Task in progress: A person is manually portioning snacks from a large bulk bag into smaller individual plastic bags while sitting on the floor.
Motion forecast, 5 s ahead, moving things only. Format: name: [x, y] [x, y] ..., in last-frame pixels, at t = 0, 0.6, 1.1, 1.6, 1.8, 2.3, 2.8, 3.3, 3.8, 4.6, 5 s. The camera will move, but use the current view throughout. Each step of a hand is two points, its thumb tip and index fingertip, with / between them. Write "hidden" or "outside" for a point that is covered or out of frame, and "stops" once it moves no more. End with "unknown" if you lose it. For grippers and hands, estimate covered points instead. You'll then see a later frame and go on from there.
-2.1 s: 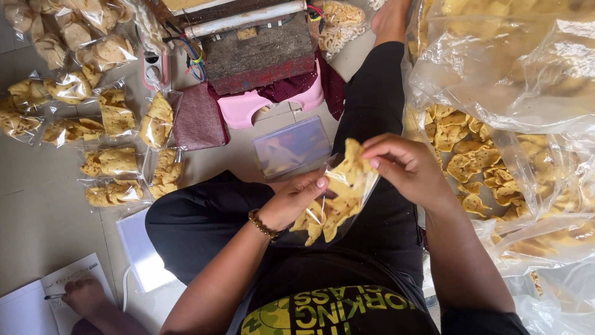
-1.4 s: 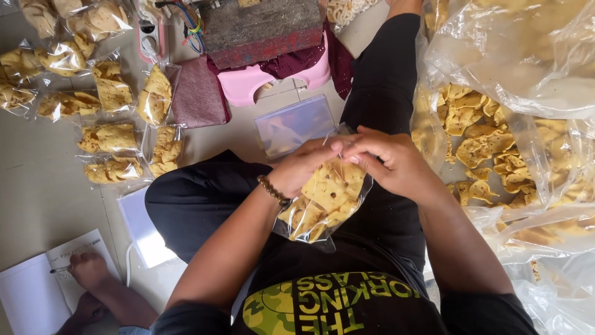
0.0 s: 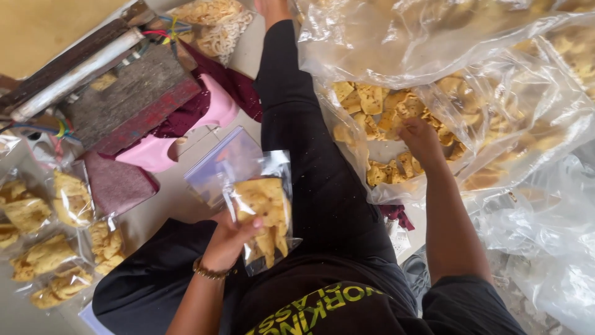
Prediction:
small clear plastic bag: [262, 212] [286, 216] [282, 234] [261, 243] [251, 229] [233, 220] [225, 229] [195, 194] [132, 120] stops
large flat yellow cracker: [260, 200] [284, 207] [278, 216] [260, 227] [249, 221] [234, 215] [223, 225] [194, 193] [125, 113] stops
small yellow cracker: [402, 126] [300, 175] [292, 207] hidden hidden hidden hidden hidden hidden hidden hidden
left hand: [261, 224]/[252, 192] [289, 233]/[285, 191] [277, 241]/[290, 212] [266, 229]/[269, 196] [257, 223]/[256, 191] [200, 212]/[205, 200] [187, 216]/[188, 209] [165, 202]/[168, 201] [63, 104]/[68, 106] [68, 102]/[68, 101] [68, 103]/[68, 103]
right hand: [400, 132]/[403, 125] [320, 177]/[307, 164] [312, 196]/[305, 219] [281, 214]/[288, 215] [276, 205]/[279, 191] [276, 177]/[271, 175] [259, 191]/[255, 192] [216, 175]/[214, 179] [129, 59]/[134, 59] stops

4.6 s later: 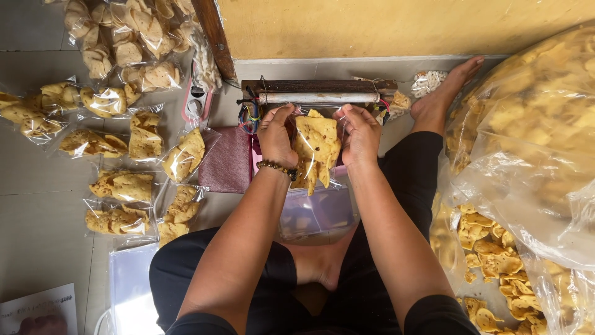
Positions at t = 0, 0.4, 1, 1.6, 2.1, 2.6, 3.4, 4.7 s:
small clear plastic bag: [317, 147] [317, 147] [315, 147] [315, 149] [331, 199] [349, 265] outside hidden
left hand: [289, 109]/[289, 108] [289, 109]/[287, 109] [288, 109]/[287, 108] [288, 111]/[286, 110] [322, 181]/[326, 182] [338, 248]/[337, 240] outside [266, 225]/[255, 196]
right hand: [348, 106]/[348, 108] [346, 106]/[348, 107] [346, 106]/[347, 107] [345, 108]/[347, 108] [347, 172]/[343, 159] [368, 234]/[363, 232] [369, 299]/[383, 271] [494, 293]/[493, 285]

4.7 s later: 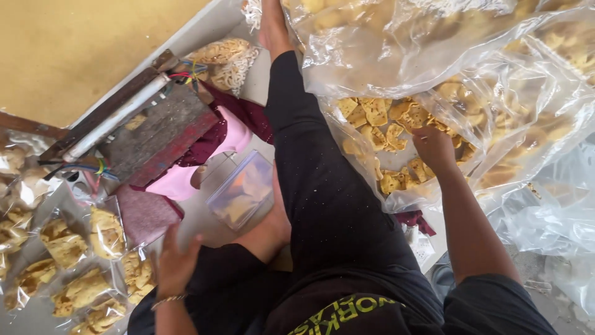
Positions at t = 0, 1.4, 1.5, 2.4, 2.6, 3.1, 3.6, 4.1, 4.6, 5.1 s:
yellow cracker piece: [414, 123] [366, 152] [380, 237] hidden hidden hidden hidden hidden hidden hidden
small clear plastic bag: hidden hidden hidden [233, 183] [235, 185] [230, 188] [331, 245] [326, 245] [264, 218] [247, 226]
left hand: [198, 239]/[176, 224] [235, 229]/[220, 209] [234, 228]/[219, 209] [231, 218]/[217, 200] [221, 211]/[210, 197] [202, 211]/[175, 198] [313, 239]/[314, 219] [283, 240]/[282, 221] [208, 232]/[207, 217] [183, 252]/[179, 244]
right hand: [415, 141]/[413, 135] [375, 152]/[364, 150] [378, 213]/[371, 211] outside outside [375, 131]/[370, 110] [380, 173]/[383, 149] [381, 188]/[377, 158] [392, 179]/[383, 157] [395, 179]/[385, 157]

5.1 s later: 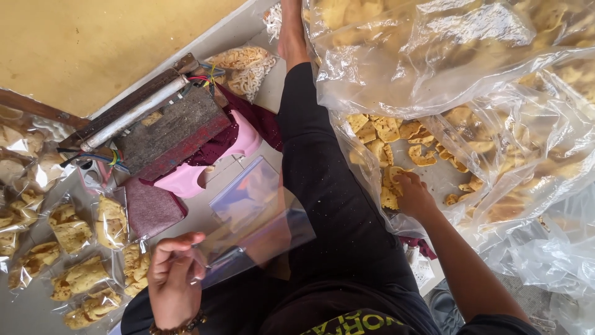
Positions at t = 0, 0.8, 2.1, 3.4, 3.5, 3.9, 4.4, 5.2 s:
small clear plastic bag: [256, 236] [323, 214] [405, 164] [353, 168] [350, 165] [346, 168] [374, 190] [372, 198]
handful of curled yellow crackers: [392, 186] [430, 161] [451, 160] [432, 198] [428, 199] [425, 204] [414, 199] [385, 205]
left hand: [191, 255]/[188, 248] [305, 204]/[319, 201] [416, 164]/[426, 147] [385, 193]/[412, 180] [382, 195]/[411, 180] [392, 204]/[405, 186] [374, 198]/[400, 175] [365, 206]/[378, 170]
right hand: [405, 200]/[397, 177] [433, 183]/[430, 171] [450, 167]/[450, 158] [460, 209]/[431, 207] [455, 210]/[430, 207] [450, 210]/[425, 209] [438, 200]/[419, 186] [382, 188]/[383, 181]

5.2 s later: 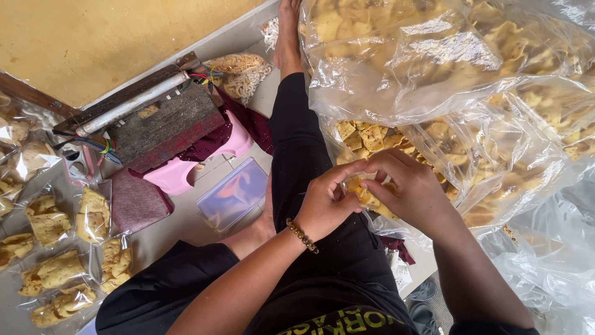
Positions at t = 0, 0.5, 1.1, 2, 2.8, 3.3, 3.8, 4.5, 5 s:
small clear plastic bag: [358, 193] [367, 182] [327, 193] [314, 250] [289, 218] [288, 219] [284, 222] [273, 218] [306, 233]
handful of curled yellow crackers: [370, 191] [376, 188] [326, 200] [310, 258] [287, 222] [287, 225] [281, 228] [271, 223] [300, 245]
rounded yellow crackers: hidden hidden hidden hidden hidden hidden hidden [415, 157] [359, 158]
left hand: [351, 198]/[364, 164] [350, 200]/[357, 163] [330, 189]/[323, 139] [307, 269]/[318, 239] [285, 237]/[289, 203] [285, 234]/[288, 204] [279, 237]/[280, 207] [267, 232]/[265, 197] [303, 258]/[307, 211]
right hand: [367, 180]/[369, 172] [397, 133]/[387, 141] [344, 179]/[344, 189] [361, 187]/[351, 184] [382, 172]/[384, 156] [399, 178]/[397, 168] [394, 185]/[408, 183] [414, 169]/[414, 166] [374, 164]/[367, 153]

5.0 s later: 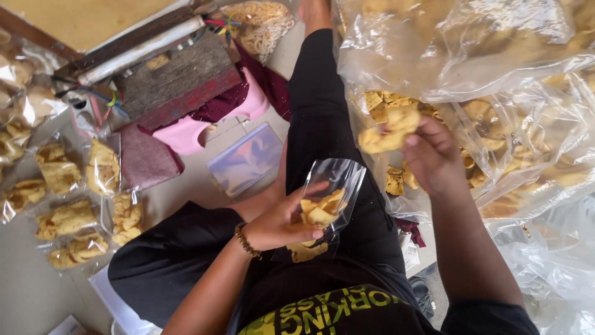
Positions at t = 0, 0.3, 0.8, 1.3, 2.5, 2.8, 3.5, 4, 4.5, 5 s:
small clear plastic bag: [324, 207] [314, 226] [303, 216] [300, 221] [292, 187] [276, 185] [230, 179] [196, 122] [193, 110] [190, 111]
handful of curled yellow crackers: [316, 219] [303, 237] [295, 229] [294, 241] [285, 215] [271, 205] [227, 192] [201, 139] [207, 133] [203, 135]
rounded yellow crackers: [390, 129] [328, 193] [314, 176] [315, 188] [297, 183] [280, 183] [231, 178] [194, 117] [185, 96] [181, 97]
left hand: [319, 233]/[326, 183] [309, 235]/[314, 195] [301, 218]/[300, 184] [300, 215]/[299, 184] [287, 182]/[284, 153] [240, 173]/[252, 158] [196, 182]/[195, 169] [159, 114]/[162, 116] [132, 83]/[137, 88] [128, 82]/[133, 86]
right hand: [407, 137]/[401, 125] [345, 181]/[324, 166] [327, 176]/[323, 163] [331, 175]/[327, 176] [322, 152]/[317, 139] [315, 149]/[307, 148] [257, 161]/[251, 157] [201, 75]/[199, 73] [191, 50]/[196, 52] [186, 50]/[192, 52]

